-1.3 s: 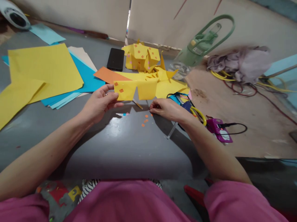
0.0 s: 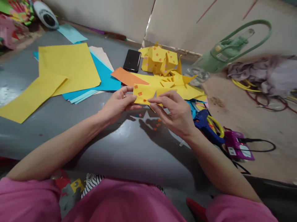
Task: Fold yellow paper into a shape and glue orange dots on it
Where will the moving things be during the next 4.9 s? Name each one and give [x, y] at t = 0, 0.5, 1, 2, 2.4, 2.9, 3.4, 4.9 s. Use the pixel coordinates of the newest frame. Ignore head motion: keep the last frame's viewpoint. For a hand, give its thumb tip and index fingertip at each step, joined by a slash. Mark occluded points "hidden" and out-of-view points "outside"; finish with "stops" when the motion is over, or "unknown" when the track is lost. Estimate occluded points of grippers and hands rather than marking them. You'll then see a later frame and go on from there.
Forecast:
folded yellow paper with notch: [150, 93] [151, 93] [152, 93] [149, 87] [143, 100] [145, 103] [141, 114] [133, 98]
blue hot glue gun: [204, 123] [204, 123] [204, 123] [204, 123] [204, 123] [204, 123] [204, 123] [220, 125]
small orange paper dot: [145, 101] [144, 101] [144, 101] [141, 92] [138, 111] [138, 115] [136, 126] [125, 110]
left hand: [138, 95]/[138, 90] [138, 96]/[138, 90] [138, 95]/[138, 89] [142, 96]/[136, 84] [147, 88]/[141, 90] [152, 96]/[144, 100] [150, 98]/[143, 104] [139, 87]/[131, 90]
right hand: [152, 104]/[148, 100] [146, 111]/[145, 102] [145, 112]/[143, 103] [164, 91]/[161, 93] [161, 96]/[156, 97] [164, 94]/[157, 94] [156, 99]/[151, 100] [201, 118]/[196, 121]

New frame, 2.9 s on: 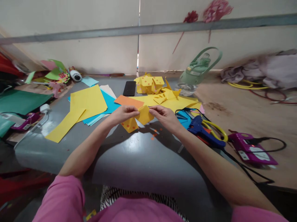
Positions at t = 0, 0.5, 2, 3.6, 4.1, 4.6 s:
folded yellow paper with notch: [137, 118] [136, 127] [128, 116] [131, 119] [129, 121] [131, 123]
blue hot glue gun: [199, 127] [199, 127] [198, 129] hidden [167, 115] [162, 123]
small orange paper dot: [134, 128] [133, 137] [124, 126] [127, 128] stops
left hand: [141, 112]/[137, 116] [140, 114]/[137, 119] [131, 108]/[127, 111] [134, 111]/[131, 113] [133, 113]/[133, 115] [134, 114]/[136, 116]
right hand: [149, 110]/[147, 110] [144, 114]/[144, 115] [187, 123]/[187, 127] unknown

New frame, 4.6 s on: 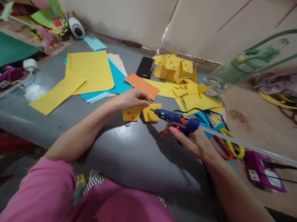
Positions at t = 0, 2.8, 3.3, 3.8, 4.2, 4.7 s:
folded yellow paper with notch: [142, 112] [144, 115] [146, 112] [146, 111] [147, 111] [149, 105]
blue hot glue gun: [179, 121] [179, 124] [205, 121] [216, 127] [216, 126] [208, 127]
small orange paper dot: [133, 118] [136, 119] [137, 118] [136, 116] [137, 116] [139, 112]
left hand: [150, 102]/[150, 106] [144, 109]/[148, 111] [146, 108]/[150, 108] [148, 107]/[148, 108] [149, 106]/[149, 106] [149, 99]/[149, 100]
right hand: [168, 126]/[167, 128] [167, 127]/[170, 129] [184, 125]/[186, 123] [206, 131]/[219, 134] [208, 132]/[218, 131] [207, 137]/[210, 130]

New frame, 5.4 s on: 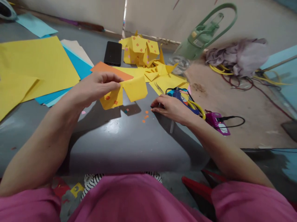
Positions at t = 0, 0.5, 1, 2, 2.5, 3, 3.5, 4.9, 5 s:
folded yellow paper with notch: [123, 91] [123, 91] [127, 99] [129, 95] [129, 100] [131, 99] [137, 83] [129, 81] [130, 81]
small orange paper dot: [116, 102] [116, 102] [119, 107] [121, 106] [124, 113] [127, 114] [129, 94] [118, 87] [118, 86]
small orange paper dot: [152, 110] [153, 111] [135, 93] [130, 89] [134, 85] [138, 80] [142, 75] [136, 74] [137, 73]
left hand: [120, 86]/[123, 86] [120, 86]/[124, 87] [125, 93]/[128, 94] [126, 91]/[127, 92] [132, 93]/[127, 96] [130, 93]/[128, 95] [113, 63]/[116, 73] [135, 88]/[131, 85] [136, 88]/[132, 85]
right hand: [153, 109]/[152, 108] [154, 109]/[155, 112] [138, 91]/[137, 93] [148, 85]/[151, 80] [143, 97]/[146, 91] [145, 96]/[148, 88] [154, 86]/[160, 81] [146, 93]/[148, 81] [147, 92]/[149, 80]

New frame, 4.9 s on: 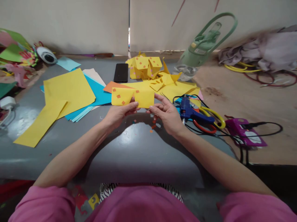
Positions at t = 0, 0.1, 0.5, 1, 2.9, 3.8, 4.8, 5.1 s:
folded yellow paper with notch: [133, 97] [133, 97] [135, 96] [140, 100] [132, 114] stops
blue hot glue gun: [190, 111] [190, 111] [190, 111] hidden [168, 121] [165, 121] [162, 121] [161, 121]
small orange paper dot: [123, 102] [124, 102] [125, 102] [132, 110] [125, 122] stops
small orange paper dot: [137, 91] [137, 90] [138, 90] [144, 95] [134, 107] stops
left hand: [139, 103]/[135, 100] [139, 102]/[136, 99] [143, 106]/[144, 98] [125, 83]/[128, 89] [134, 108]/[133, 110] stops
right hand: [148, 106]/[151, 95] [149, 105]/[152, 94] [151, 104]/[154, 92] [161, 107]/[160, 95] [162, 129]/[159, 125] [160, 128]/[161, 127] stops

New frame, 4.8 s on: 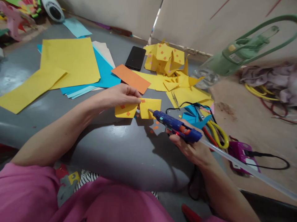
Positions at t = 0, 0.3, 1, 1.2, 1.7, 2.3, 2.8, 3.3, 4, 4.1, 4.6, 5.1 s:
folded yellow paper with notch: [139, 108] [138, 108] [138, 106] [137, 105] [136, 102] [136, 101] [135, 101] [138, 104] stops
blue hot glue gun: [180, 127] [179, 127] [213, 124] [215, 122] [205, 133] stops
small orange paper dot: [143, 101] [143, 101] [143, 99] [142, 98] [141, 95] [140, 94] [140, 95] [142, 97] stops
small orange paper dot: [152, 132] [152, 132] [152, 132] [152, 132] [152, 132] [152, 132] [150, 132] [155, 111] [151, 108] stops
left hand: [143, 102]/[141, 103] [143, 102]/[141, 103] [143, 100]/[140, 102] [143, 99]/[138, 101] [140, 96]/[137, 98] [139, 95]/[137, 96] [138, 95]/[136, 96] [143, 98]/[138, 99] stops
right hand: [167, 133]/[167, 130] [167, 133]/[167, 130] [188, 128]/[191, 121] [197, 126]/[207, 126] [208, 134]/[214, 125] [158, 124]/[157, 126] [151, 131]/[151, 132] [156, 110]/[158, 112] [154, 108]/[154, 108] [156, 111]/[154, 108] [147, 120]/[149, 107] [144, 124]/[148, 106]

